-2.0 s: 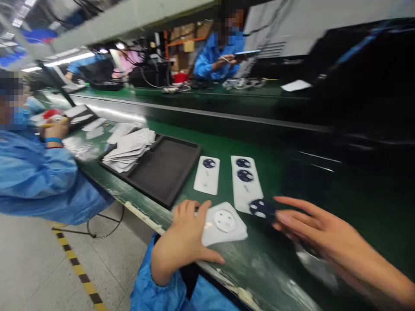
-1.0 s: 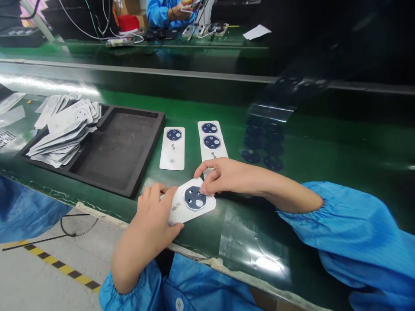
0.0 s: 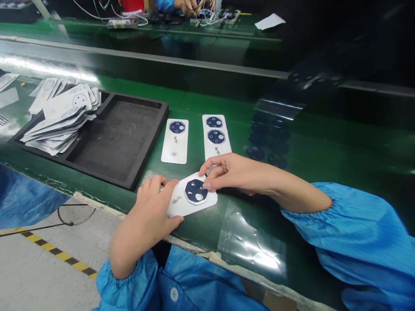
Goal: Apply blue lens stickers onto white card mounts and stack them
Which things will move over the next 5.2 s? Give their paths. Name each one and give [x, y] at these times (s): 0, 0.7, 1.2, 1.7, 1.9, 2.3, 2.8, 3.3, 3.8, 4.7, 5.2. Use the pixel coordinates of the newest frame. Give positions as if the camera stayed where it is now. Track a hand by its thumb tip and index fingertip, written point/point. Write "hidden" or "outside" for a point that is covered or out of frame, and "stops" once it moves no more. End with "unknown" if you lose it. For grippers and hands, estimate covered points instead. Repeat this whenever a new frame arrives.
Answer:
round blue lens sticker: [196, 191] [195, 193] [196, 191] [196, 192] [196, 192] [195, 192] [194, 177] [221, 114] [217, 130] stops
white card mount: [186, 197] [186, 198] [186, 197] [186, 197] [186, 198] [184, 197] [184, 191] [209, 142] [220, 148] stops
left hand: [174, 215]/[179, 186] [175, 215]/[178, 189] [175, 213]/[179, 185] [175, 214]/[178, 185] [175, 213]/[177, 186] [173, 213]/[175, 190] [180, 204]/[177, 175] [199, 190]/[174, 151] [186, 204]/[186, 170] [188, 205]/[190, 175] [206, 192]/[194, 161]
right hand: [206, 189]/[200, 179] [204, 189]/[202, 182] [206, 189]/[203, 181] [203, 189]/[202, 183] [196, 189]/[203, 186] [194, 179]/[209, 183] [198, 187]/[222, 186] [236, 121]/[224, 121] [250, 119]/[246, 123] [256, 156]/[257, 162] [309, 136]/[250, 162]

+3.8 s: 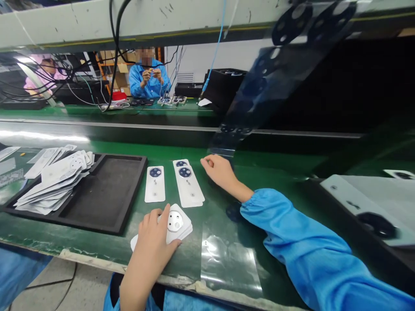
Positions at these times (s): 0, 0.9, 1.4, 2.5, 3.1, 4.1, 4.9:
round blue lens sticker: hidden hidden [188, 197] [174, 221] [173, 223] [174, 222] [193, 172]
white card mount: [163, 229] [163, 229] [163, 229] [165, 230] [165, 231] [165, 230] [188, 187]
left hand: [172, 240]/[168, 207] [173, 240]/[171, 211] [179, 221]/[168, 198] [166, 246]/[165, 204] [168, 248]/[167, 207] [167, 247]/[168, 208] [184, 230]/[168, 193]
right hand: [203, 163]/[203, 166] [214, 188]/[217, 192] [214, 176]/[193, 193] [174, 214]/[180, 213] [173, 219]/[180, 214] [173, 214]/[181, 214] [196, 182]/[193, 177]

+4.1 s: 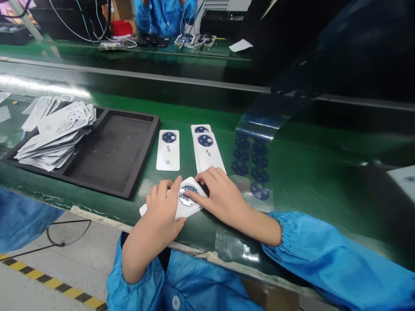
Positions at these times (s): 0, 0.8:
round blue lens sticker: [189, 194] [221, 138]
white card mount: [178, 200] [212, 157]
left hand: [177, 216]/[181, 178] [201, 204]/[188, 162]
right hand: [189, 186]/[197, 186] [225, 151]/[218, 144]

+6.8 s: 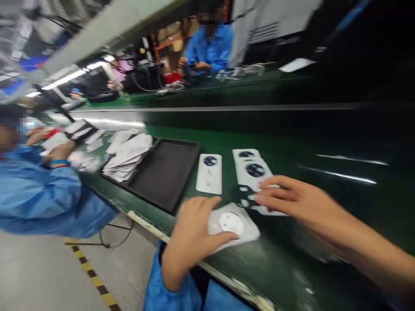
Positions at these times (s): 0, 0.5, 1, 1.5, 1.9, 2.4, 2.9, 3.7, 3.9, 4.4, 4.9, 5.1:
round blue lens sticker: [245, 196] [234, 222] [235, 225] [236, 224] [236, 224] [234, 224] [236, 225] [276, 167] [272, 171] stops
white card mount: [224, 227] [221, 225] [224, 226] [224, 226] [223, 226] [222, 226] [224, 227] [278, 188] stops
left hand: [239, 241]/[224, 203] [219, 243]/[226, 202] [221, 241]/[227, 200] [221, 240]/[229, 203] [222, 240]/[230, 207] [221, 239]/[231, 210] [223, 240]/[234, 209] [247, 237]/[239, 191] [231, 243]/[238, 200] [225, 230]/[230, 199] stops
right hand: [250, 195]/[254, 189] [242, 221]/[245, 214] [242, 224]/[247, 218] [240, 222]/[247, 218] [240, 222]/[246, 218] [239, 222]/[244, 218] [233, 224]/[244, 211] [283, 165]/[279, 158] [295, 166]/[295, 160] [362, 267]/[335, 244] [366, 261]/[356, 257] [356, 258]/[364, 271]

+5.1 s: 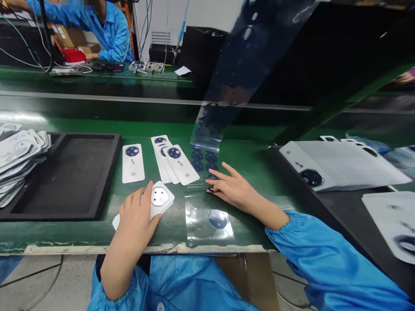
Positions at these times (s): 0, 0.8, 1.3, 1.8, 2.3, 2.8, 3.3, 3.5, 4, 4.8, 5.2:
round blue lens sticker: hidden [156, 189] [165, 193] [159, 198] [161, 197] [161, 199] [162, 199] [160, 199] [160, 198] [177, 150] [178, 152]
white card mount: [147, 206] [147, 206] [147, 206] [151, 207] [154, 206] [156, 207] [157, 206] [156, 206] [155, 206] [181, 165] [182, 163]
left hand: [153, 212]/[151, 184] [152, 193]/[142, 183] [151, 199]/[142, 178] [152, 221]/[146, 197] [152, 220]/[147, 198] [153, 220]/[148, 201] [154, 221]/[147, 199] [154, 221]/[147, 201] [152, 218]/[146, 198] [164, 212]/[161, 186] [205, 243]/[208, 215]
right hand: [211, 190]/[214, 196] [169, 179]/[159, 188] [168, 187]/[169, 181] [159, 192]/[165, 190] [161, 190]/[165, 189] [160, 193]/[165, 190] [160, 191]/[166, 190] [160, 192]/[165, 191] [157, 193]/[168, 192] [178, 150]/[184, 141] [217, 236]/[203, 217]

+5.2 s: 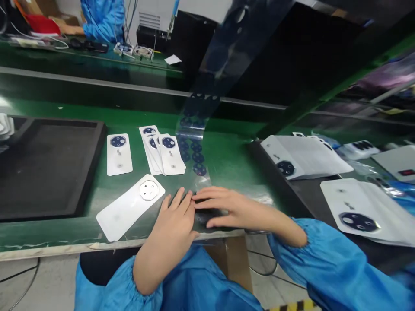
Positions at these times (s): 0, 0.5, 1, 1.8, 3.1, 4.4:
round blue lens sticker: [206, 216] [206, 209] [207, 199] [152, 180] [149, 191] [150, 191]
white card mount: [132, 206] [132, 206] [132, 206] [132, 206] [142, 200] [141, 199]
left hand: [194, 230]/[197, 204] [196, 220]/[198, 211] [209, 233]/[205, 199] [154, 187]/[155, 185] [141, 215]/[137, 191] [139, 213]/[135, 189]
right hand: [206, 223]/[192, 206] [222, 218]/[207, 219] [216, 193]/[214, 192] [159, 171]/[158, 173] [153, 185]/[156, 189] [149, 189]/[161, 184]

